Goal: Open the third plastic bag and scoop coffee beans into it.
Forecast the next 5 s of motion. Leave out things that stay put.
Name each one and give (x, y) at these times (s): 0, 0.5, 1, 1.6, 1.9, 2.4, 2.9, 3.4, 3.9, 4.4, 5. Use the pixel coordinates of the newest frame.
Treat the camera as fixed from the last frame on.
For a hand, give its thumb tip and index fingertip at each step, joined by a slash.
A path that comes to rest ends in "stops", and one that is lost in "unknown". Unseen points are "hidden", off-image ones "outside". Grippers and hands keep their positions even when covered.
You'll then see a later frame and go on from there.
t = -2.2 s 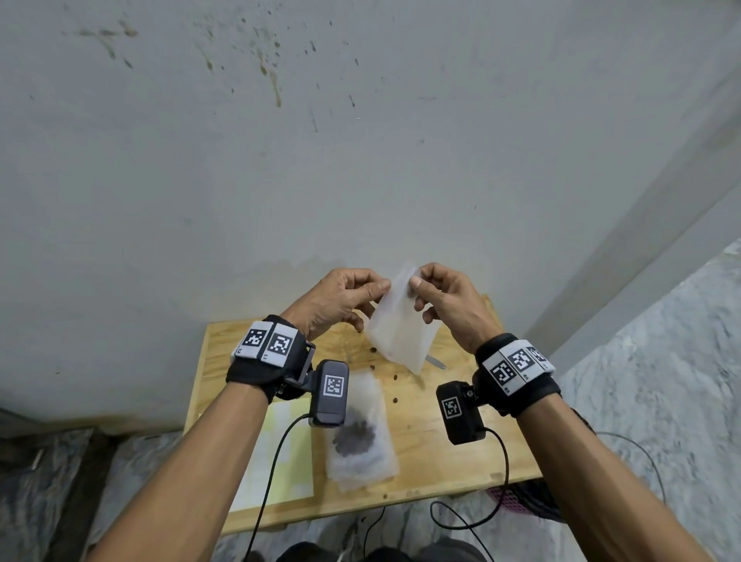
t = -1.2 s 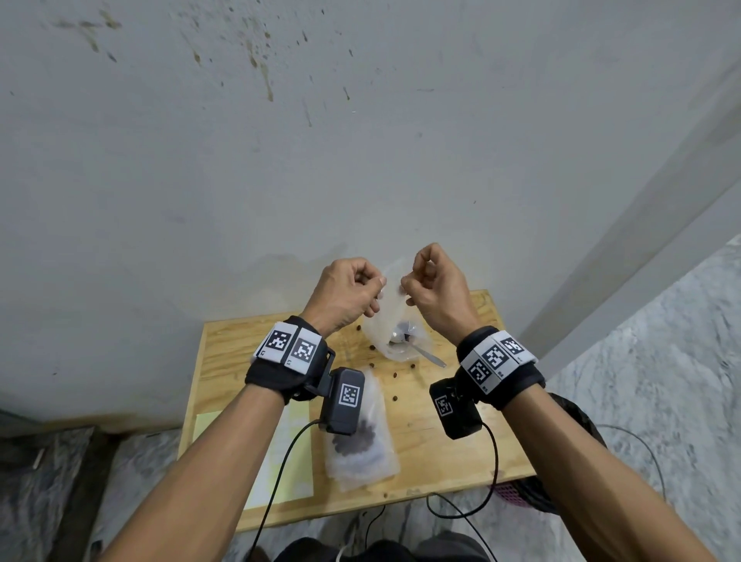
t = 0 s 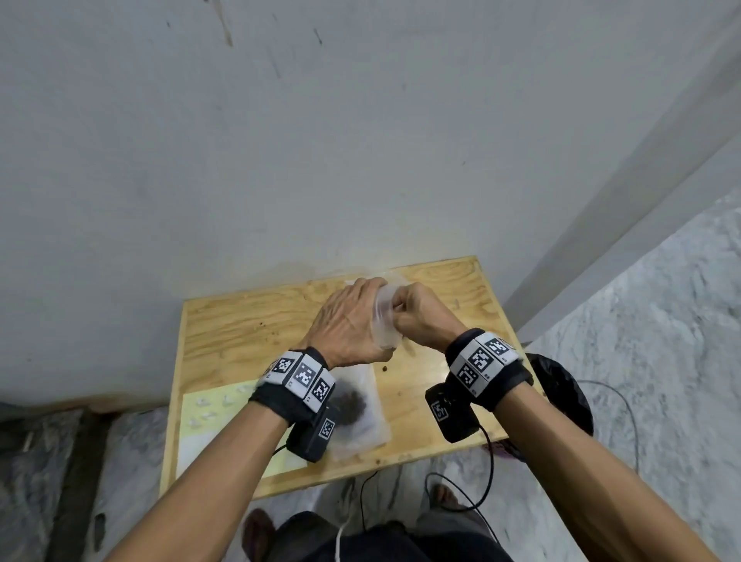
translucent zip bag: (386, 313) (361, 320) (374, 306) (377, 301) (388, 309) (405, 317) (375, 304) (370, 312) (372, 317) (359, 319) (348, 331)
metal spoon: (410, 323) (410, 323) (409, 285) (412, 264) (421, 278) (428, 294) (430, 292) (443, 295) (422, 291) (406, 282) (391, 286)
left hand: (395, 350)/(383, 289) (381, 345)/(358, 299) (397, 329)/(373, 304) (400, 326)/(371, 282) (404, 337)/(384, 287) (413, 347)/(402, 295) (393, 335)/(375, 277) (386, 344)/(361, 282) (389, 346)/(369, 296) (377, 345)/(354, 299) (370, 355)/(343, 317)
right hand: (398, 314)/(396, 324) (428, 322)/(435, 314) (421, 303)/(422, 300) (417, 286)/(411, 277) (419, 298)/(414, 291) (430, 310)/(421, 305) (442, 313)/(435, 307) (462, 315)/(451, 310) (439, 301)/(428, 303) (435, 301)/(423, 298) (407, 312)/(400, 304)

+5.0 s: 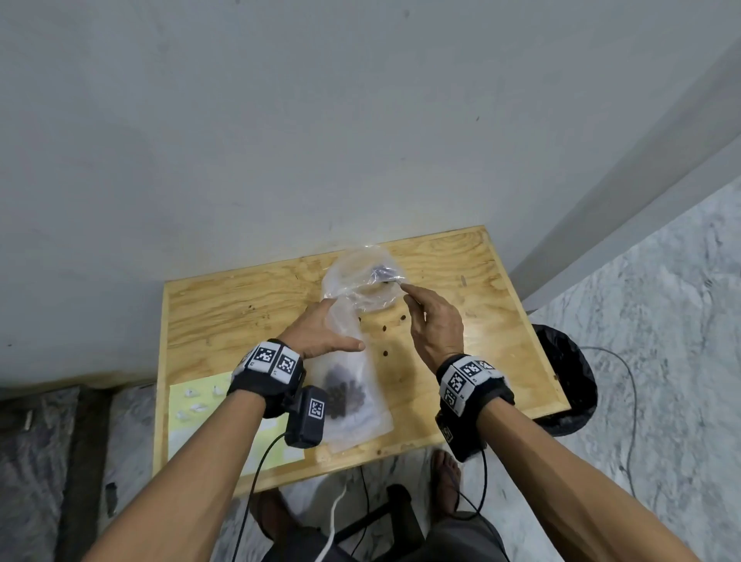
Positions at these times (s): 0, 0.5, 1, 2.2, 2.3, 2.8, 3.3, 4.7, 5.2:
translucent zip bag: (344, 317) (363, 282) (391, 283) (373, 290) (369, 291) (370, 293) (377, 292) (399, 286) (387, 284)
metal spoon: (391, 282) (407, 272) (410, 280) (421, 292) (424, 294) (437, 285) (396, 291) (412, 282) (408, 278)
left hand: (368, 346)/(339, 301) (393, 311)/(359, 264) (409, 312)/(391, 255) (392, 320)/(370, 261) (390, 322)/(367, 262) (389, 322)/(365, 263) (398, 322)/(376, 262) (413, 316)/(403, 257) (403, 313)/(389, 256)
right hand: (409, 297)/(402, 286) (424, 279)/(417, 272) (423, 284)/(415, 279) (454, 301)/(441, 293) (461, 301)/(446, 295) (480, 284)/(464, 280) (406, 282)/(394, 284) (420, 288)/(414, 282) (418, 285)/(409, 279)

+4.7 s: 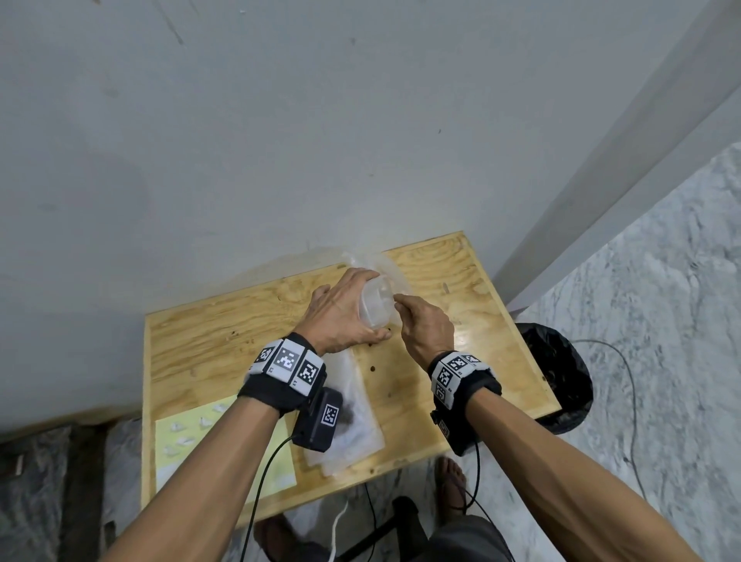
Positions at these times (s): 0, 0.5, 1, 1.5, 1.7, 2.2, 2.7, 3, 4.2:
translucent zip bag: (376, 302) (364, 301) (375, 284) (378, 327) (389, 322) (390, 321) (376, 324) (376, 322) (372, 312)
metal spoon: (391, 295) (387, 292) (409, 302) (408, 302) (408, 303) (404, 300) (409, 299) stops
crumpled clear plastic bag: (384, 272) (384, 272) (412, 271) (414, 275) (419, 269) (415, 263) (416, 275) (412, 270) (414, 263)
left hand: (392, 332)/(378, 273) (381, 330)/(365, 273) (396, 313)/(378, 262) (388, 357)/(387, 304) (398, 352)/(389, 298) (398, 348)/(391, 296) (384, 352)/(378, 304) (380, 350)/(377, 301) (382, 338)/(371, 285)
right hand: (400, 302)/(393, 295) (396, 299)/(388, 293) (423, 303)/(412, 299) (434, 312)/(424, 304) (430, 315)/(422, 307) (424, 310)/(417, 304) (433, 307)/(425, 301) stops

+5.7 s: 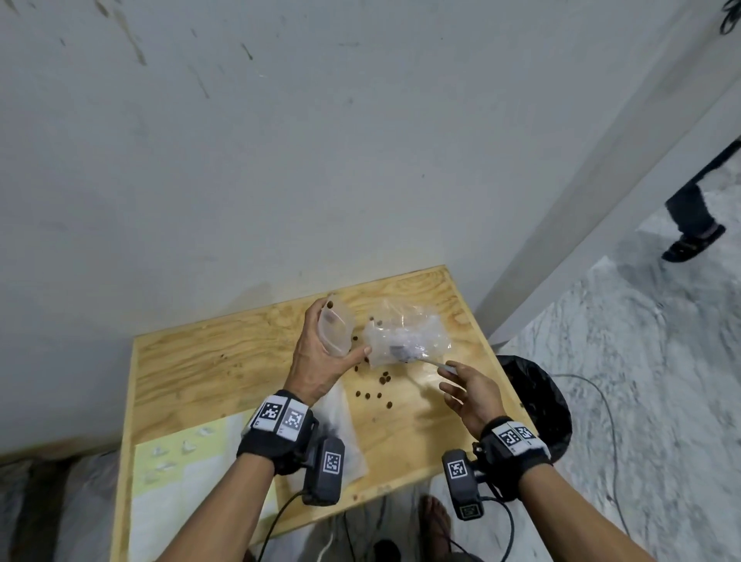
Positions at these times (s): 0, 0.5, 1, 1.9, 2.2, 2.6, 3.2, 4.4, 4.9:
translucent zip bag: (336, 327) (352, 345) (360, 350) (348, 346) (333, 355) (327, 357) (347, 355) (386, 327) (385, 328)
metal spoon: (426, 359) (474, 440) (476, 490) (481, 533) (439, 402) (441, 400) (436, 369) (485, 276) (476, 276)
crumpled clear plastic bag: (406, 334) (414, 341) (414, 341) (414, 341) (403, 315) (412, 324) (417, 312) (395, 307) (395, 307)
left hand: (368, 348)/(330, 298) (384, 368)/(348, 314) (391, 375)/(355, 317) (379, 371)/(342, 316) (365, 379)/(326, 325) (357, 381)/(319, 327) (375, 382)/(342, 324) (408, 353)/(380, 308) (404, 354)/(376, 308)
right hand: (453, 368)/(444, 364) (484, 402)/(471, 397) (478, 337)/(460, 336) (472, 374)/(462, 375) (447, 323)/(437, 321) (479, 363)/(473, 356) (458, 342)/(451, 336) (436, 311)/(428, 307) (434, 314)/(426, 312)

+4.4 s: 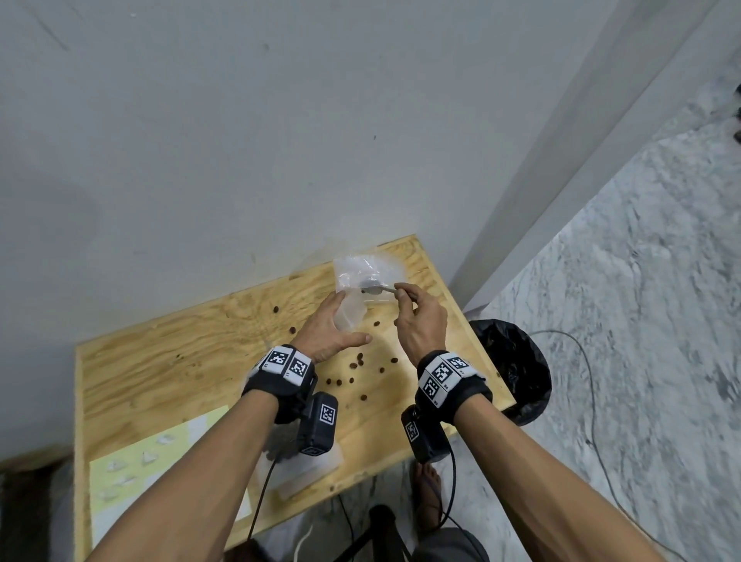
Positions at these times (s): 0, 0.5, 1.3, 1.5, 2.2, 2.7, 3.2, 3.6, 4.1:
translucent zip bag: (351, 311) (350, 311) (347, 312) (341, 309) (316, 299) (256, 364) (249, 379) (281, 355) (236, 367)
metal spoon: (387, 289) (386, 294) (399, 315) (409, 330) (405, 287) (429, 345) (406, 376) stops
left hand: (375, 337)/(343, 290) (371, 338)/(340, 290) (368, 341)/(337, 290) (369, 345)/(335, 289) (344, 320)/(302, 267) (268, 327)/(292, 317) (254, 350)/(285, 329) (253, 319)/(281, 311) (228, 315)/(231, 310)
right hand: (402, 289)/(394, 285) (400, 292)/(392, 291) (431, 324)/(422, 317) (447, 335)/(436, 328) (454, 287)/(438, 279) (452, 358)/(446, 357) (435, 356)/(436, 363) (290, 286)/(286, 276) (263, 307)/(265, 305)

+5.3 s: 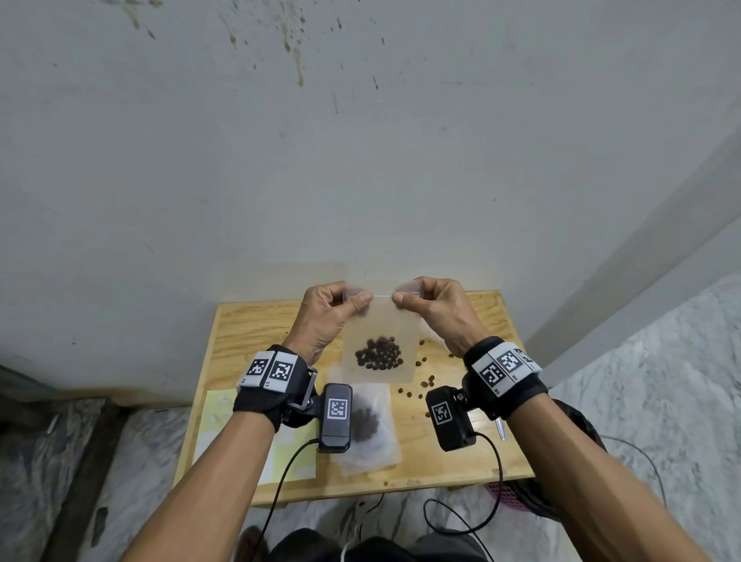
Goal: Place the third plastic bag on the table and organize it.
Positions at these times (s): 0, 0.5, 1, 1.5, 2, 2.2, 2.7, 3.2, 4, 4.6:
translucent zip bag: (380, 337) (342, 351) (195, 424) (171, 450) (183, 447) (195, 431) (246, 389) (262, 374) (280, 382) (298, 321)
small white label sticker: hidden hidden hidden hidden hidden (241, 368) (240, 353) (258, 345) (280, 351) (297, 304)
left hand: (368, 296)/(369, 298) (341, 320)/(351, 314) (183, 396)/(187, 394) (155, 428)/(164, 427) (170, 420)/(179, 421) (175, 397)/(177, 407) (226, 347)/(245, 355) (243, 331)/(259, 342) (271, 355)/(271, 359) (284, 358)/(284, 333)
right hand: (394, 297)/(397, 296) (361, 302)/(364, 303) (280, 360)/(278, 365) (270, 392)/(274, 387) (274, 385)/(270, 389) (242, 366)/(249, 371) (244, 350)/(253, 350) (260, 342)/(289, 311) (295, 355)/(304, 338) (311, 336)/(313, 336)

